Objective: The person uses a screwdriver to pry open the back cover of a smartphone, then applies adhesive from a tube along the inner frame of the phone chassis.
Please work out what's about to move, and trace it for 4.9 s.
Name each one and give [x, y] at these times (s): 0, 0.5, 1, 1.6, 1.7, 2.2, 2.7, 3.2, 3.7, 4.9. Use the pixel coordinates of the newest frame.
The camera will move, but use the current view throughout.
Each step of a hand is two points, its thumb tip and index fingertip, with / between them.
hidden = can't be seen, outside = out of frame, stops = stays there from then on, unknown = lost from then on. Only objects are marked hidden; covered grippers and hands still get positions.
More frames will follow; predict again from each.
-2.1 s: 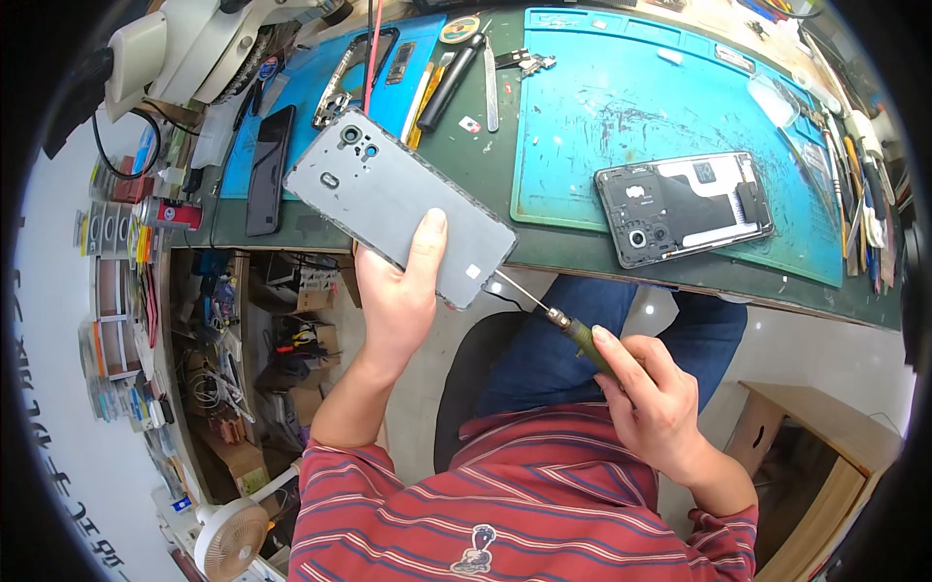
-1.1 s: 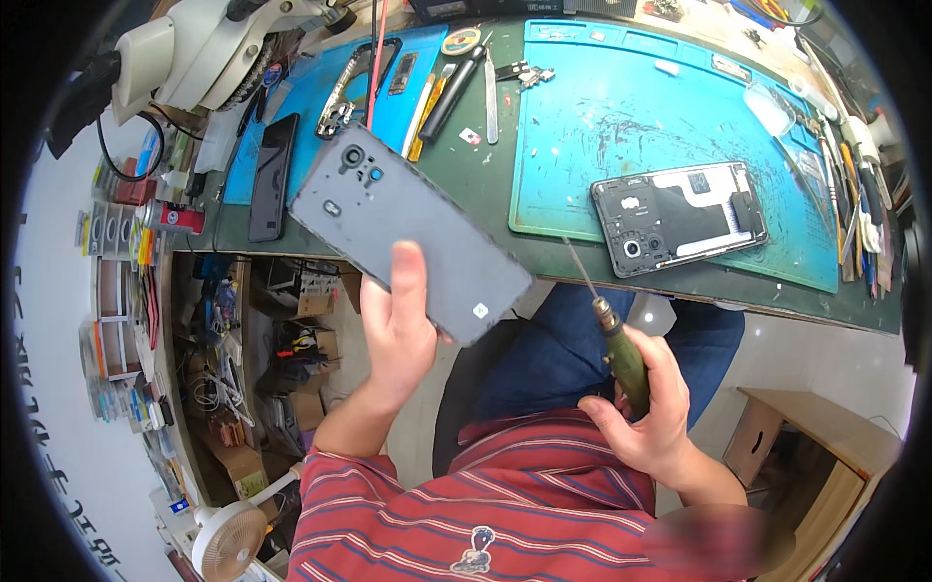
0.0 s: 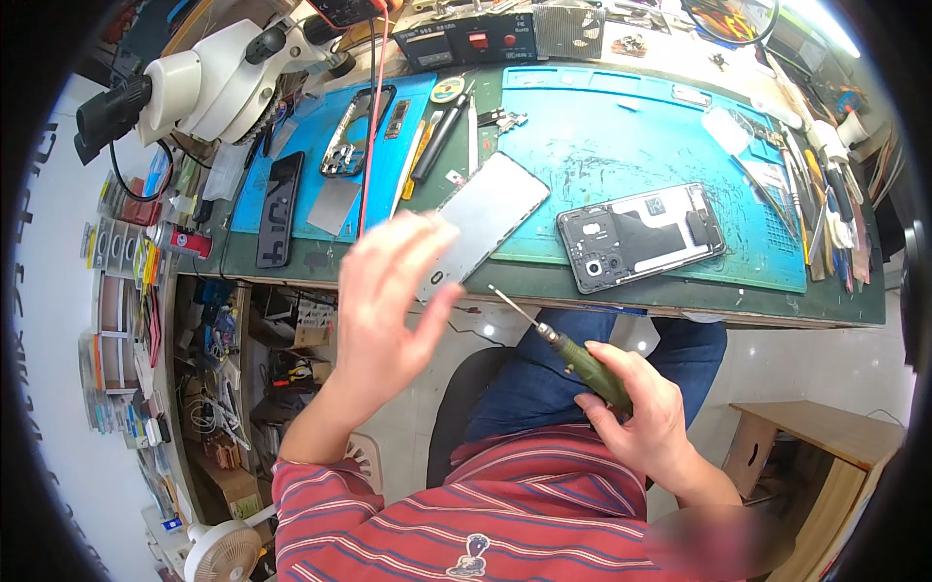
gray phone back cover: [470, 230] [470, 230] [470, 230] [461, 231] [448, 271] [436, 320] stops
green electric rotary screwdriver: [580, 364] [545, 416] [594, 407] [614, 391] [616, 382] [603, 344] [585, 354] [584, 353] [582, 353] [569, 366]
left hand: [443, 284]/[444, 228] [418, 379]/[433, 368] [370, 349]/[357, 352] [467, 241]/[445, 161] [462, 272]/[453, 213] [442, 323]/[449, 265] [445, 322]/[453, 265] [448, 320]/[454, 262] [449, 316]/[455, 257] [450, 312]/[455, 255]
right hand: [583, 397]/[590, 343] [583, 435]/[560, 397] [619, 432]/[604, 386] [623, 416]/[623, 369] [619, 415]/[624, 365] [638, 380]/[617, 340] [625, 394]/[598, 350] [622, 394]/[596, 350] [619, 394]/[593, 350] [605, 404]/[580, 361]

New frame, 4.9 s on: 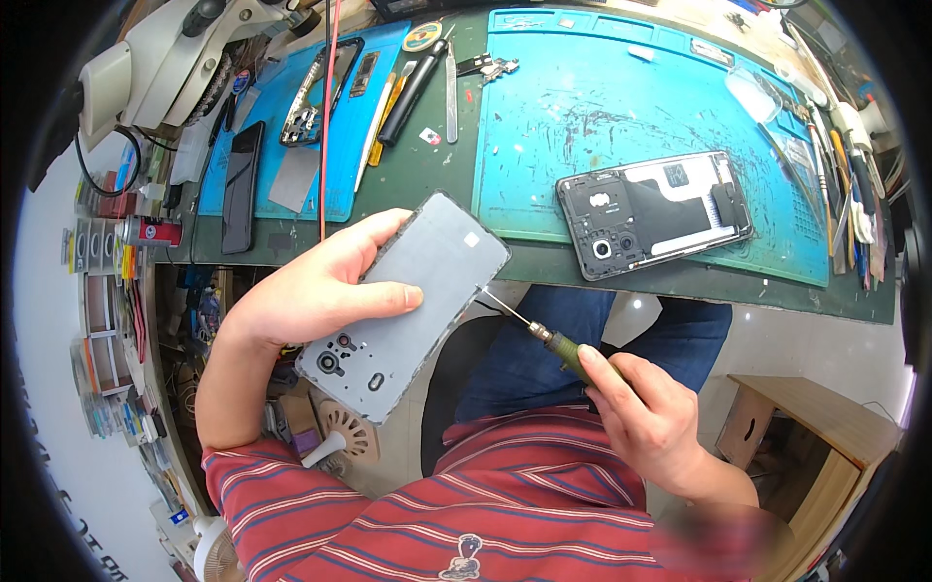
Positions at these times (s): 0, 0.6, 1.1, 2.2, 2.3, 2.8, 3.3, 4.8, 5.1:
gray phone back cover: [406, 304] [408, 302] [412, 301] [444, 207] [444, 207] [444, 207] [439, 218] [421, 269] [423, 269]
green electric rotary screwdriver: [568, 354] [551, 367] [548, 368] [547, 415] [540, 431] [624, 384] [608, 335] [555, 352] [561, 345]
left hand: [428, 302]/[436, 227] [427, 298]/[437, 226] [434, 297]/[437, 226] [420, 367]/[418, 371] [408, 382]/[404, 386] [325, 308]/[314, 322] [449, 239]/[424, 179] [437, 268]/[435, 216] [440, 269]/[436, 215]
right hand: [607, 393]/[581, 351] [587, 402]/[562, 365] [576, 403]/[558, 367] [586, 435]/[558, 412] [583, 445]/[552, 428] [639, 409]/[637, 376] [627, 381]/[620, 333] [591, 387]/[565, 352] [589, 379]/[572, 344]

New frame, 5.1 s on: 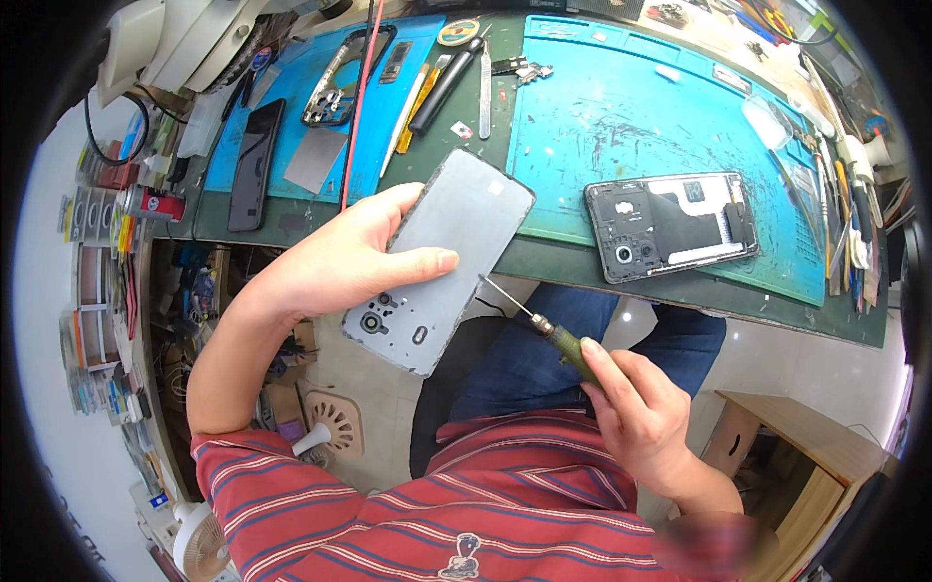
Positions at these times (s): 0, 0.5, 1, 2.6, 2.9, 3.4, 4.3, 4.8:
gray phone back cover: [440, 262] [441, 259] [487, 204] [481, 200] [481, 200] [481, 200] [494, 288] [445, 268]
green electric rotary screwdriver: [569, 346] [550, 378] [595, 349] [581, 432] [599, 426] [626, 413] [599, 318] [627, 334]
left hand: [460, 263]/[454, 209] [458, 262]/[455, 208] [449, 195]/[450, 141] [436, 409]/[453, 411] [375, 347]/[358, 353] [488, 278]/[466, 134] [444, 315]/[442, 222] [441, 254]/[444, 210]
right hand: [593, 382]/[581, 346] [578, 406]/[561, 372] [601, 387]/[608, 339] [615, 443]/[597, 429] [629, 442]/[614, 424] [643, 430]/[639, 407] [531, 376]/[557, 344] [616, 382]/[637, 309]

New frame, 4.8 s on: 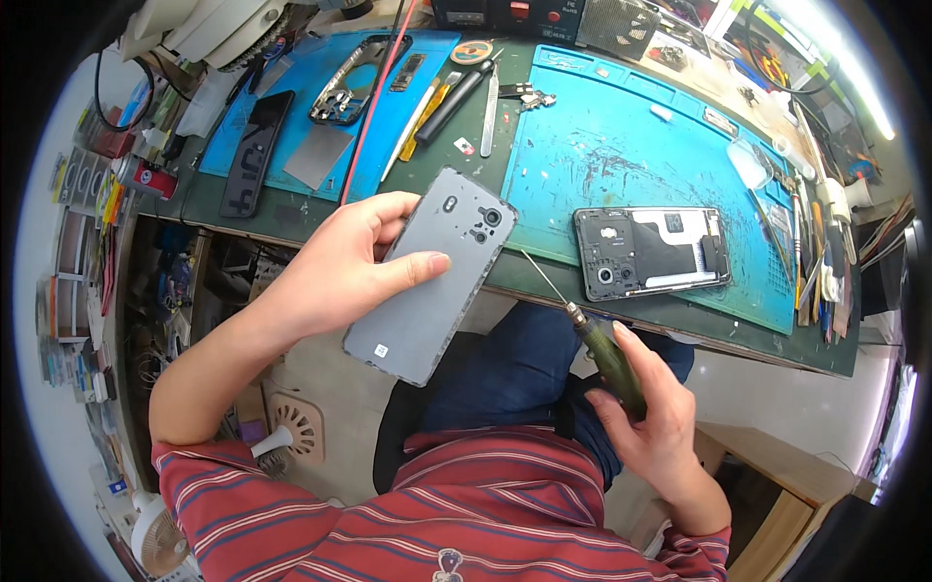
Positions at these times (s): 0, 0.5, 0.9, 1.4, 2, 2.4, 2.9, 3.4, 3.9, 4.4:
gray phone back cover: [431, 276] [407, 283] [397, 281] stops
green electric rotary screwdriver: [601, 351] [597, 337] [583, 321] [578, 326] [566, 340] [552, 349] [545, 353] [540, 352] [535, 353] [533, 357]
right hand: [588, 397]/[613, 327] [621, 383]/[607, 331] [623, 374]/[597, 317] [620, 380]/[592, 323] [606, 389]/[577, 335] [588, 397]/[562, 346] [574, 398]/[553, 351] [566, 396]/[547, 350] stops

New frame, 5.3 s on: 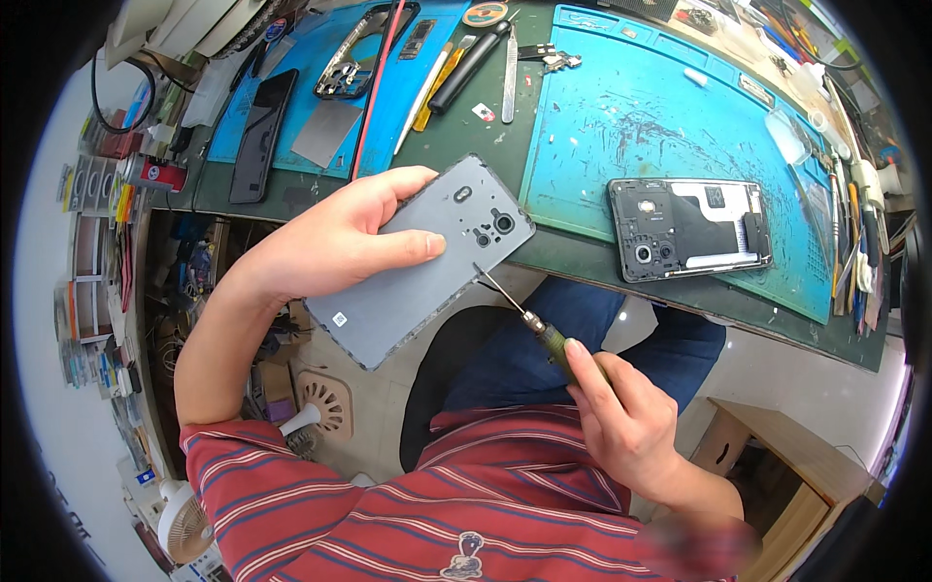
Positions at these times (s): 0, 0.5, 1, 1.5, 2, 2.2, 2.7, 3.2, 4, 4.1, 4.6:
gray phone back cover: [421, 262] [433, 256] [438, 251] [441, 248] [440, 251] [442, 250] [424, 233] [476, 197] stops
green electric rotary screwdriver: [558, 348] [569, 342] [570, 340] [577, 340] [579, 341] [575, 339] [617, 378] [612, 377] [470, 435] [457, 445] [563, 394]
left hand: [450, 249]/[465, 203] [459, 241]/[468, 191] [465, 232]/[472, 184] [465, 236]/[470, 180] [465, 241]/[471, 187] [466, 239]/[472, 184] [441, 210]/[446, 161] [470, 195]/[483, 140] [348, 358]/[410, 383] [327, 371]/[385, 399] [284, 309]/[305, 296]
right hand: [585, 387]/[564, 347] [592, 387]/[573, 343] [598, 384]/[578, 339] [586, 389]/[587, 328] [583, 388]/[589, 324] [582, 384]/[586, 323] [594, 422]/[618, 349] [599, 430]/[612, 349] [498, 476]/[489, 404] [488, 486]/[476, 414] [567, 426]/[573, 371]

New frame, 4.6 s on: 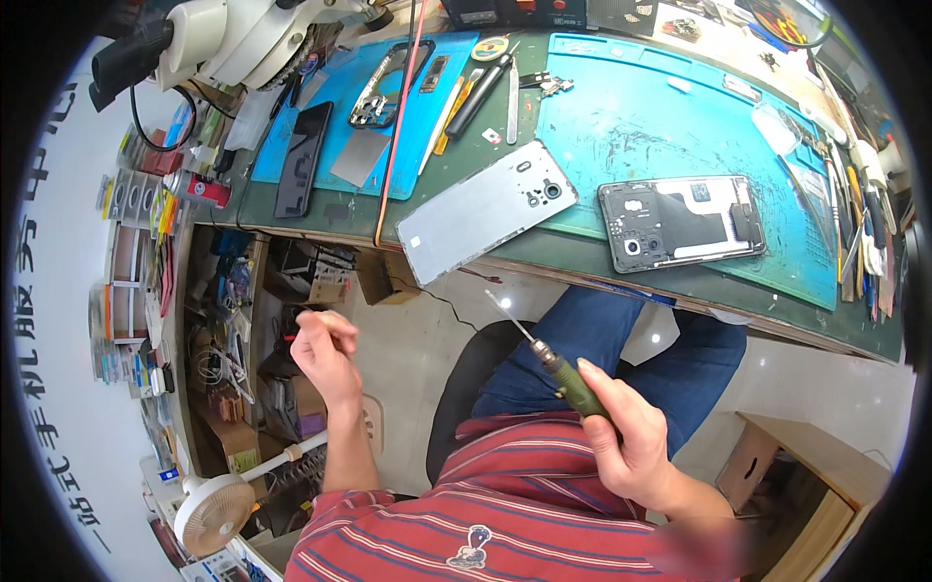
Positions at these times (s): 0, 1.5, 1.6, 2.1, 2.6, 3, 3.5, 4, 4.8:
gray phone back cover: [486, 211] [499, 224] [494, 213] [473, 254] [466, 255] [468, 252] [469, 250] [480, 254] [404, 203]
green electric rotary screwdriver: [571, 386] [645, 333] [649, 330] [634, 332] [624, 318] [626, 304] [607, 288] [644, 363] [702, 340]
left hand: [322, 313]/[342, 303] [501, 243]/[472, 187] [492, 232]/[463, 191] [498, 256]/[496, 226] [487, 259]/[492, 231] [490, 254]/[495, 225] [488, 248]/[491, 219] [506, 251]/[512, 225] [428, 192]/[448, 168]
right hand: [577, 418]/[578, 362] [636, 378]/[653, 310] [641, 378]/[658, 309] [649, 373]/[640, 310] [641, 366]/[630, 294] [654, 377]/[619, 297] [616, 351]/[589, 279] [635, 455]/[646, 323] [677, 403]/[695, 303]

